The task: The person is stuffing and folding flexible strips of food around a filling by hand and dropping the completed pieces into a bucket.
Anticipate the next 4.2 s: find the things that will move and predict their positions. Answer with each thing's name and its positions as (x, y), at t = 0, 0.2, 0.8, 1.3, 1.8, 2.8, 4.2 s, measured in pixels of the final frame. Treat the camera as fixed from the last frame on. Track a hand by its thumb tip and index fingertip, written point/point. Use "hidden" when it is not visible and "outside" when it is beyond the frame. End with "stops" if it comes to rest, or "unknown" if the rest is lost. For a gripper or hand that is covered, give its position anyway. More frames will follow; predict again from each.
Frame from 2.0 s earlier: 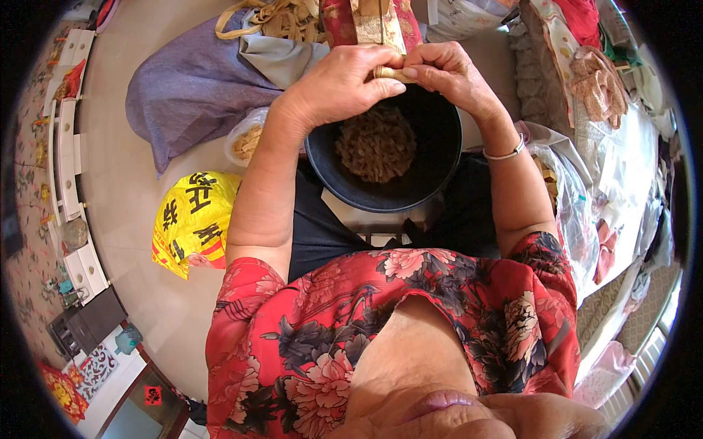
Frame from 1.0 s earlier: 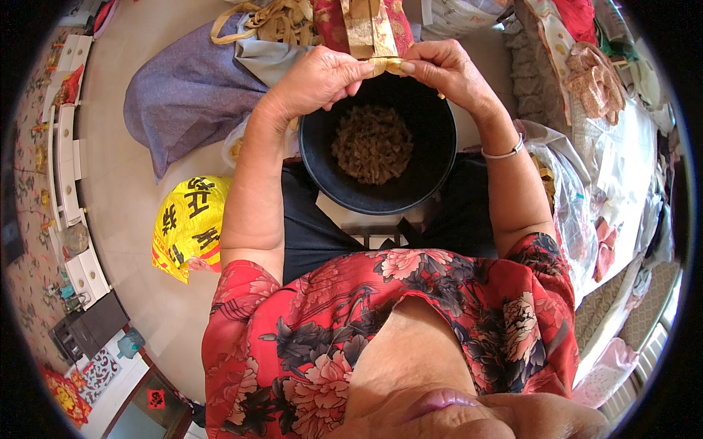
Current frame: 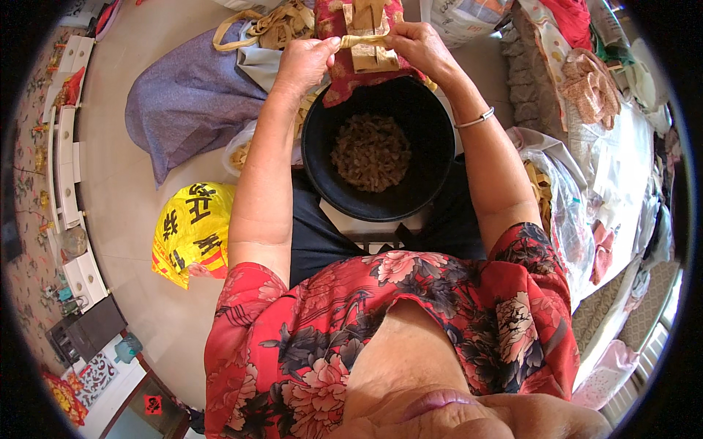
flat tan tofu skin strip: (366, 41) (366, 42) (378, 84) (390, 60) (385, 68) (390, 69) (395, 42)
left hand: (339, 39)/(331, 62) (340, 43)/(332, 65) (355, 37)/(381, 47) (355, 32)/(369, 15) (367, 65)/(367, 60) (387, 81)/(374, 77) (369, 64)/(356, 63)
right hand: (386, 40)/(389, 41) (383, 41)/(389, 41) (370, 64)/(365, 86) (385, 61)/(379, 69) (389, 60)/(389, 75) (398, 62)/(391, 68) (394, 38)/(403, 40)

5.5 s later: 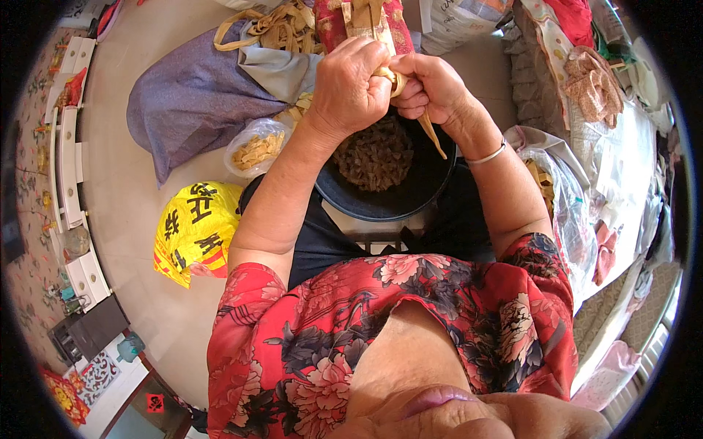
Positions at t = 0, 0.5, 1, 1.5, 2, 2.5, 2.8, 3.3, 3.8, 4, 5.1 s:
flat tan tofu skin strip: (394, 80) (391, 61) (390, 52) (397, 72) (441, 125) (405, 54) (394, 147) (386, 241) (433, 201) (433, 245) (439, 234)
left hand: (374, 64)/(378, 63) (370, 52)/(359, 54) (356, 52)/(343, 82) (377, 70)/(376, 63) (390, 85)/(385, 97) (394, 105)/(401, 116) (348, 143)/(389, 99) (337, 200)/(355, 200) (410, 213)/(419, 195) (421, 238)/(425, 239) (429, 237)/(400, 249)
right hand: (394, 61)/(402, 75) (405, 65)/(391, 60) (420, 47)/(409, 44) (417, 60)/(416, 64) (429, 55)/(425, 56) (410, 37)/(393, 45) (406, 158)/(403, 188) (423, 241)/(404, 245) (428, 216)/(420, 216) (444, 224)/(446, 248) (461, 223)/(447, 221)

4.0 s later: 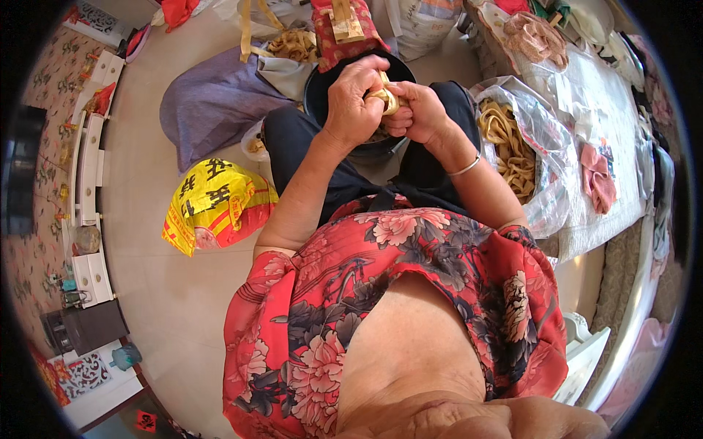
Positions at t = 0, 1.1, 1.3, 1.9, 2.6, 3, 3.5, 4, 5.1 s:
flat tan tofu skin strip: (386, 99) (382, 80) (386, 75) (368, 72) (346, 18) (344, 21) (353, 30) (346, 63) hidden
left hand: (373, 90)/(375, 88) (375, 81)/(359, 97) (329, 77)/(313, 100) (368, 82)/(358, 79) (342, 22)/(337, 20) (341, 24)/(335, 23) (339, 18)/(343, 36) (363, 68)/(363, 66) (368, 93)/(377, 98)
right hand: (389, 84)/(397, 102) (394, 69)/(386, 73) (428, 64)/(420, 64) (377, 69)/(376, 69) (360, 13)/(362, 14) (357, 17)/(359, 19) (356, 16)/(345, 23) (360, 70)/(362, 89) (500, 133)/(500, 133)

